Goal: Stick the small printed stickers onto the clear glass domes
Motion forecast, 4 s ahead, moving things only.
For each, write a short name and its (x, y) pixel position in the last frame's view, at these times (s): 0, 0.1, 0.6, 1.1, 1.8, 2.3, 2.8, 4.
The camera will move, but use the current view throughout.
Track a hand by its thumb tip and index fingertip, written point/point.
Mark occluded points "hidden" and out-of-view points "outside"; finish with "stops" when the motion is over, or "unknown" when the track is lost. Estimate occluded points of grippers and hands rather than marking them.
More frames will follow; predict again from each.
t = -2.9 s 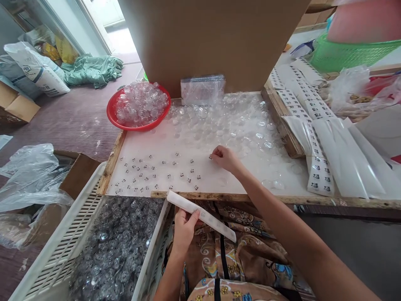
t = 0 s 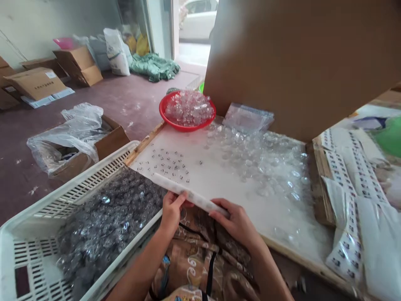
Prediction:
nearly empty white sticker backing strip: (190, 196) (191, 194) (193, 195) (192, 208) (222, 179) outside outside outside
white strip of printed stickers: hidden hidden hidden hidden (202, 202) (202, 205) (208, 205) (187, 202)
left hand: (187, 193)/(185, 193) (189, 191)/(186, 191) (191, 194)/(187, 191) (197, 210)/(198, 211) (208, 206)/(203, 199) (208, 210)/(203, 203) (211, 207)/(206, 196) (204, 207)/(203, 203)
right hand: (211, 212)/(208, 207) (211, 209)/(209, 205) (215, 210)/(215, 197) (218, 215)/(219, 202) (242, 199)/(238, 203) outside (309, 217)/(307, 211) (233, 215)/(233, 217)

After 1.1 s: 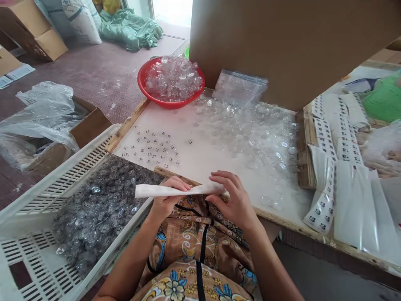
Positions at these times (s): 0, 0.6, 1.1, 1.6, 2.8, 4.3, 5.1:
nearly empty white sticker backing strip: (180, 191) (211, 158) outside (373, 202) stops
white strip of printed stickers: hidden (191, 183) (192, 185) (198, 185) (177, 183) (172, 181) (173, 183)
left hand: (186, 192)/(187, 192) (198, 185)/(193, 179) (198, 189)/(194, 182) (201, 186)/(196, 176) (193, 186)/(193, 182) (191, 184)/(190, 178) (192, 186)/(191, 182)
right hand: (207, 194)/(208, 181) (231, 175)/(228, 179) outside (294, 184)/(292, 178) (223, 191)/(222, 193) (224, 179)/(221, 174) (235, 178)/(235, 180)

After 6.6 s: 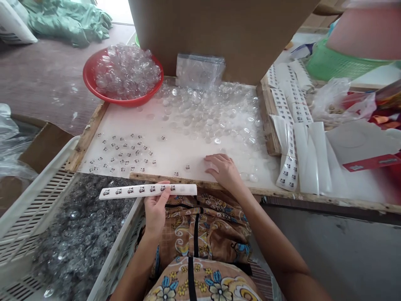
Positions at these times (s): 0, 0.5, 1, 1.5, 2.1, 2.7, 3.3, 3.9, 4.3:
white strip of printed stickers: (148, 190) (146, 192) (151, 189) (152, 190) (155, 187) (159, 189) stops
clear glass dome with sticker: hidden hidden hidden hidden hidden (228, 159) (227, 160) (227, 162) (214, 170)
right hand: (208, 167)/(204, 161) (178, 187)/(173, 187) (210, 161)/(211, 163) (207, 163)/(205, 164) (175, 188)/(171, 187) (223, 159)/(227, 153) (226, 162)/(226, 157) (225, 164)/(225, 160) (213, 169)/(214, 168)

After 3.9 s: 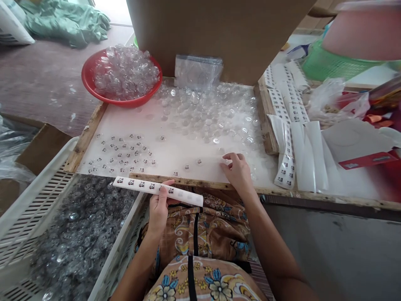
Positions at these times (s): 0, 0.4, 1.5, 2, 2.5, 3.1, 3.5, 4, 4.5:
white strip of printed stickers: (159, 188) (161, 187) (160, 187) (160, 189) (169, 191) (175, 192) (174, 187) stops
clear glass dome with sticker: (226, 161) (213, 169) (208, 173) (199, 171) stops
clear glass dome with sticker: hidden hidden hidden hidden hidden hidden hidden (205, 167) (199, 162)
left hand: (165, 186)/(173, 182) (166, 186)/(174, 181) (166, 187)/(168, 177) (166, 189)/(167, 176) (164, 188)/(168, 178) (168, 188)/(172, 183) (171, 187)/(172, 177) (163, 187)/(165, 179) (164, 185)/(167, 177)
right hand: (224, 164)/(224, 159) (212, 168)/(213, 167) (210, 171)/(211, 173) (203, 167)/(199, 164) (177, 196)/(177, 193) (214, 165)/(208, 166) (179, 188)/(176, 190) (208, 163)/(210, 165) (199, 164)/(198, 161)

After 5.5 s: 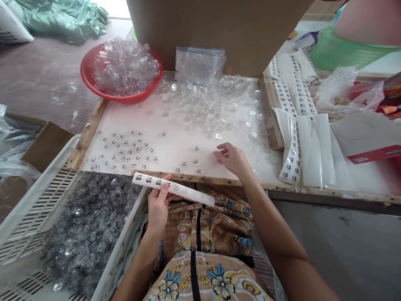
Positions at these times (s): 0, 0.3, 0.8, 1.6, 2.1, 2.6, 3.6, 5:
white strip of printed stickers: (174, 186) (172, 185) (173, 187) (178, 187) (183, 190) (181, 188) (187, 196) (184, 194)
clear glass dome with sticker: hidden hidden hidden hidden (206, 156) (201, 153) (197, 156) (197, 156)
left hand: (166, 184)/(169, 177) (166, 183)/(169, 176) (167, 184)/(169, 176) (172, 186)/(175, 175) (168, 183)/(176, 176) (166, 182)/(174, 176) (184, 190)/(184, 185) (183, 191)/(184, 187)
right hand: (216, 153)/(217, 150) (226, 151)/(226, 147) (224, 156)/(222, 152) (178, 186)/(175, 186) (205, 155)/(208, 158) (204, 153)/(203, 154) (177, 181)/(176, 183) (204, 150)/(203, 146)

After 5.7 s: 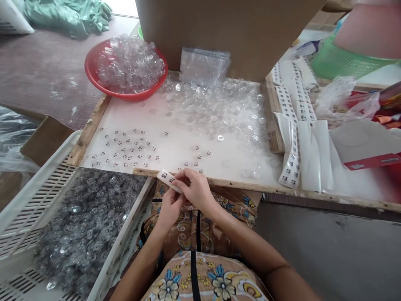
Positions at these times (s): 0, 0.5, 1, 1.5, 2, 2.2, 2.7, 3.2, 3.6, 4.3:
clear glass dome with sticker: hidden hidden hidden (230, 162) (226, 161) (214, 158) (206, 150) hidden hidden hidden
left hand: (187, 193)/(188, 188) (189, 194)/(190, 194) (188, 191)/(188, 187) (189, 192)/(189, 188) (189, 192)/(188, 187) (190, 192)/(190, 187) (185, 190)/(186, 186) (176, 192)/(176, 188) (176, 190)/(176, 187) (182, 192)/(181, 188)
right hand: (174, 182)/(176, 181) (179, 183)/(180, 183) (211, 163)/(214, 165) (233, 160)/(236, 164) (229, 161)/(231, 163) (214, 159)/(214, 156) (204, 174)/(203, 144) (150, 164)/(141, 150) (151, 148)/(144, 133) (206, 150)/(200, 137)

